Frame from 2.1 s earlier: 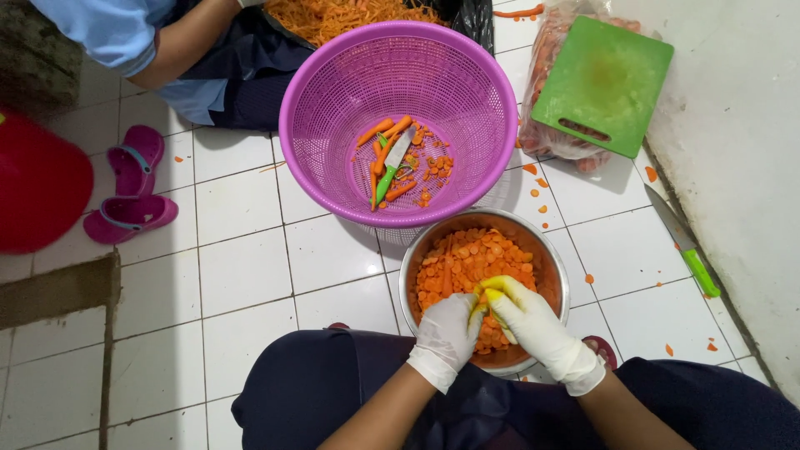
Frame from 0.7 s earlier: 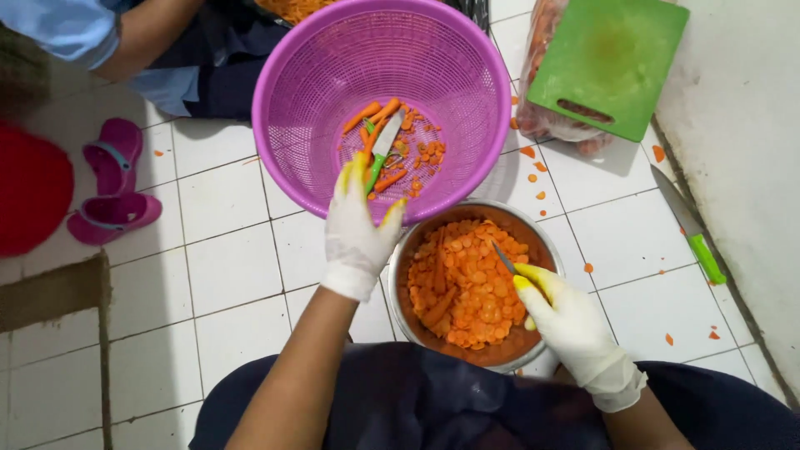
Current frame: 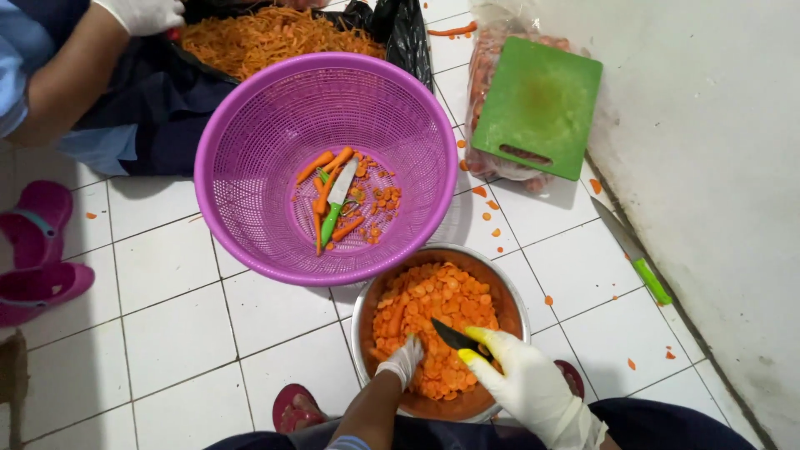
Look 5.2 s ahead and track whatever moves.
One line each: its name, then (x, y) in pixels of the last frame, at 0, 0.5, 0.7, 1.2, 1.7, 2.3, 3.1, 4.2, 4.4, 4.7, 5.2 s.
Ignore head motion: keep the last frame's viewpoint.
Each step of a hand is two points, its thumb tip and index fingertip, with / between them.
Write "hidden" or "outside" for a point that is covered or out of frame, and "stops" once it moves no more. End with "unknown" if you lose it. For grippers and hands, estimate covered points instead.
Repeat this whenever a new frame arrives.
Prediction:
dark-bladed knife with brown handle: (469, 344) (527, 338) (521, 393) (473, 399) (434, 321) (429, 221) (496, 378) (479, 364) (478, 361) (486, 375) (487, 384)
thick peeled carrot: hidden (445, 348) (449, 393) (441, 405) (415, 353) (400, 325) (457, 364) (449, 358) (453, 359) (447, 352) (446, 353)
left hand: (403, 369)/(409, 354) (454, 375)/(440, 351) (451, 418)/(451, 389) (450, 432)/(435, 396) (434, 376)/(415, 346) (404, 351)/(402, 322) (458, 387)/(448, 368) (460, 387)/(443, 357) (458, 384)/(441, 354) (456, 379)/(438, 348) (456, 377)/(439, 348)
right hand: (469, 361)/(471, 334) (528, 315)/(509, 298) (526, 365)/(483, 349) (468, 401)/(450, 374) (436, 302)/(423, 323) (400, 170)/(380, 186) (493, 345)/(482, 377) (475, 336)/(463, 329) (473, 331)/(461, 333) (479, 344)/(461, 339) (478, 354)/(458, 338)

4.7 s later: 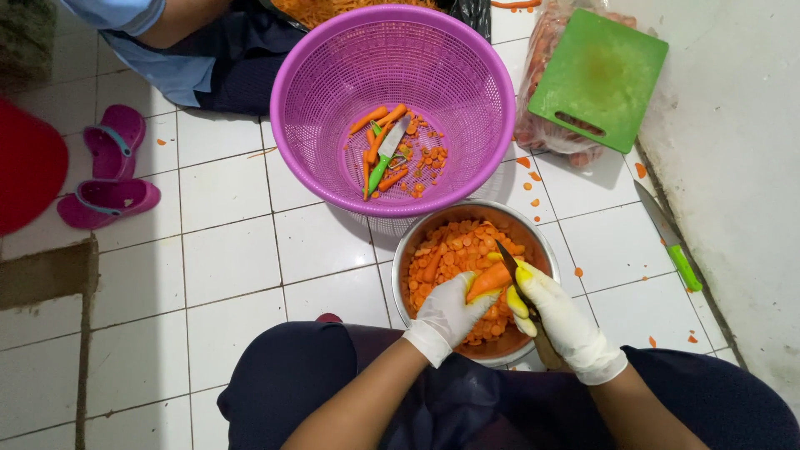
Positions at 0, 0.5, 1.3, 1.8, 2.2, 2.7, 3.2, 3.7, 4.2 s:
dark-bladed knife with brown handle: (526, 300) (528, 305) (525, 301) (520, 299) (522, 300) (517, 287) (511, 300) (490, 307) (490, 314)
thick peeled carrot: (489, 281) (488, 281) (488, 282) (497, 292) (381, 150) (363, 163) (458, 263) stops
left hand: (496, 303)/(480, 280) (497, 301)/(480, 279) (492, 300)/(482, 284) (501, 308)/(496, 295) (402, 171)/(389, 149) (403, 182)/(381, 160) (476, 274)/(465, 257) (481, 277)/(469, 263) (461, 275)/(459, 259)
right hand: (524, 271)/(506, 268) (523, 276)/(504, 265) (525, 272)/(512, 292) (520, 264)/(503, 270) (522, 258)/(498, 270) (496, 276)/(507, 244) (492, 301)/(488, 287) (485, 325)/(485, 304) (495, 325)/(483, 294)

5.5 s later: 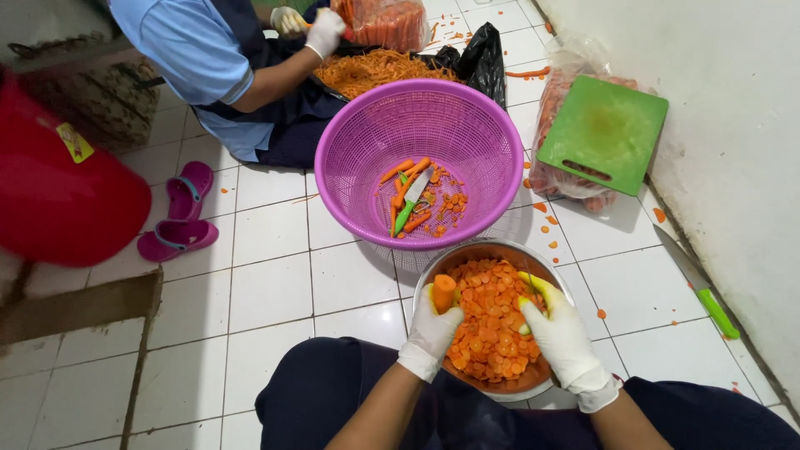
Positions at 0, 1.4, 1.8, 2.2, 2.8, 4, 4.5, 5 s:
dark-bladed knife with brown handle: (538, 300) (527, 319) (526, 323) (527, 319) (519, 323) (521, 325) (522, 345) (523, 332)
thick peeled carrot: (444, 294) (497, 309) (494, 304) (499, 312) (494, 313) (489, 305) (495, 315) (487, 306)
left hand: (457, 311)/(449, 288) (495, 328)/(486, 313) (493, 321)/(479, 306) (497, 327)/(488, 318) (497, 328)/(485, 312) (491, 319)/(479, 310) (500, 332)/(488, 319) (489, 320)/(475, 304)
right hand: (523, 305)/(522, 279) (530, 288)/(503, 302) (522, 301)/(508, 299) (527, 290)/(503, 297) (515, 298)/(501, 299) (516, 293)/(505, 320) (508, 300)/(497, 302) (517, 303)/(498, 311)

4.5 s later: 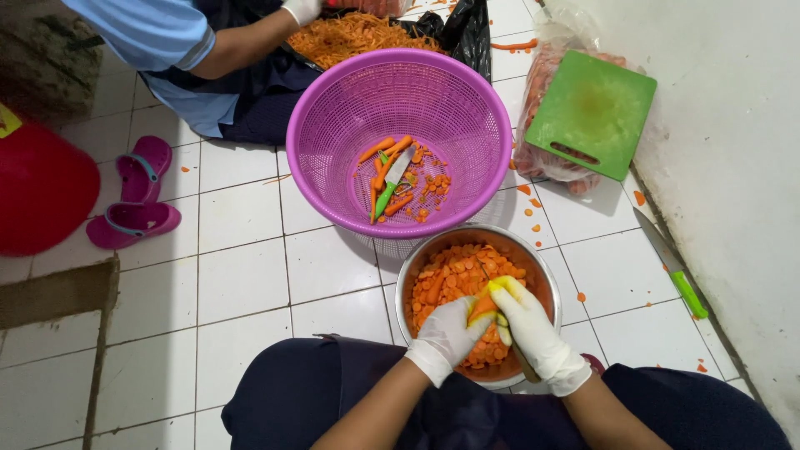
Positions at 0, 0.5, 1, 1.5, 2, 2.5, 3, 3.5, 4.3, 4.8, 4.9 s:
dark-bladed knife with brown handle: (511, 335) (514, 323) (522, 335) (481, 312) (527, 315) (529, 298) (521, 304) (516, 299) (511, 293) (510, 301) (506, 290)
thick peeled carrot: (484, 304) (476, 294) (462, 283) (437, 276) (451, 273) (489, 292) (489, 292) (491, 294) (495, 304) (486, 295) (490, 302)
left hand: (489, 322)/(477, 306) (478, 310)/(463, 292) (481, 298)/(465, 282) (458, 279)/(450, 282) (464, 287)/(456, 271) (485, 312)/(475, 294) (483, 311)/(474, 299) (485, 312)/(476, 301) (491, 320)/(483, 306) (485, 310)/(476, 297) (492, 317)/(481, 304)
right hand: (498, 289)/(487, 290) (508, 293)/(488, 301) (504, 288)/(496, 283) (501, 285)/(506, 266) (515, 300)/(511, 257) (545, 262)/(509, 308) (526, 280)/(505, 286) (519, 282)/(504, 274) (515, 277)/(500, 288) (514, 278)/(497, 281) (505, 276)/(498, 282)

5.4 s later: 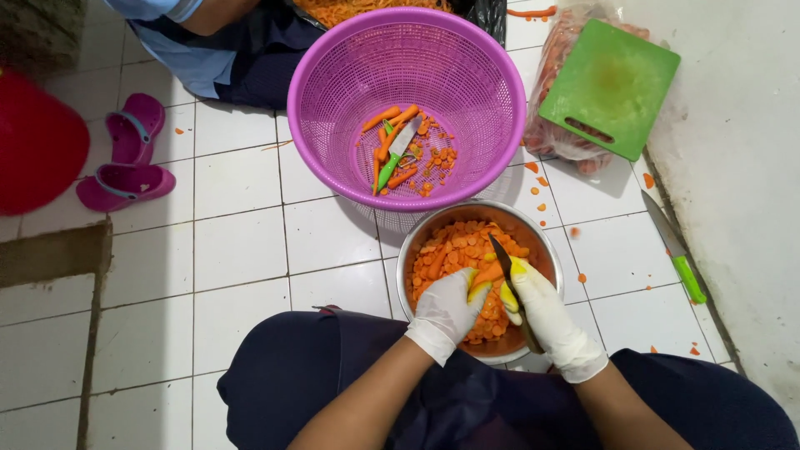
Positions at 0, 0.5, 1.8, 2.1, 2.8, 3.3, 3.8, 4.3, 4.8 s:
dark-bladed knife with brown handle: (515, 291) (501, 273) (511, 282) (504, 271) (496, 268) (496, 272) (505, 290) (507, 289) (496, 275)
left hand: (486, 289)/(477, 277) (490, 296)/(478, 287) (479, 290)/(471, 284) (487, 299)/(479, 292) (487, 301)/(478, 294) (486, 298)/(478, 293) (482, 287)/(473, 280) (483, 291)/(473, 287) (489, 301)/(481, 293)
right hand: (517, 263)/(501, 270) (504, 259)/(497, 269) (516, 256)/(500, 274) (511, 257)/(499, 268) (503, 262)/(494, 271) (503, 265)/(491, 270) (508, 267)/(495, 267) (509, 265)/(495, 274) (499, 266)/(490, 273)

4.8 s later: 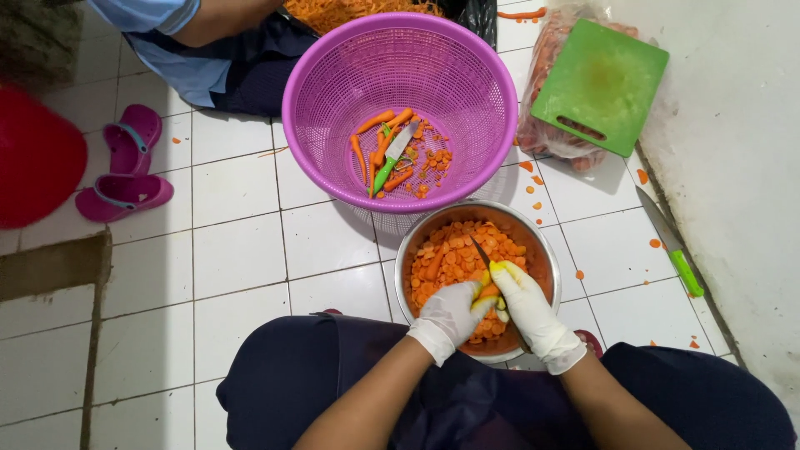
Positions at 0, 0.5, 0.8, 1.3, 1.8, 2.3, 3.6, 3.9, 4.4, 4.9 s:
dark-bladed knife with brown handle: (494, 275) (497, 278) (502, 287) (500, 285) (503, 294) (490, 278) (498, 287) (497, 284) (482, 275) hidden
left hand: (488, 301)/(480, 294) (488, 297)/(479, 290) (495, 300)/(488, 291) (486, 294)/(480, 281) (483, 291)/(476, 281) (485, 300)/(476, 300) (483, 294)/(474, 294) (484, 293)/(476, 293) (484, 297)/(476, 294) (407, 193)/(399, 158)
right hand: (497, 266)/(488, 274) (504, 269)/(491, 268) (502, 263)/(494, 268) (501, 271)/(490, 265) (504, 271)/(490, 264) (493, 272)/(485, 275) (498, 272)/(487, 275) (499, 271)/(489, 277) (488, 273)/(480, 283) (499, 288)/(503, 265)

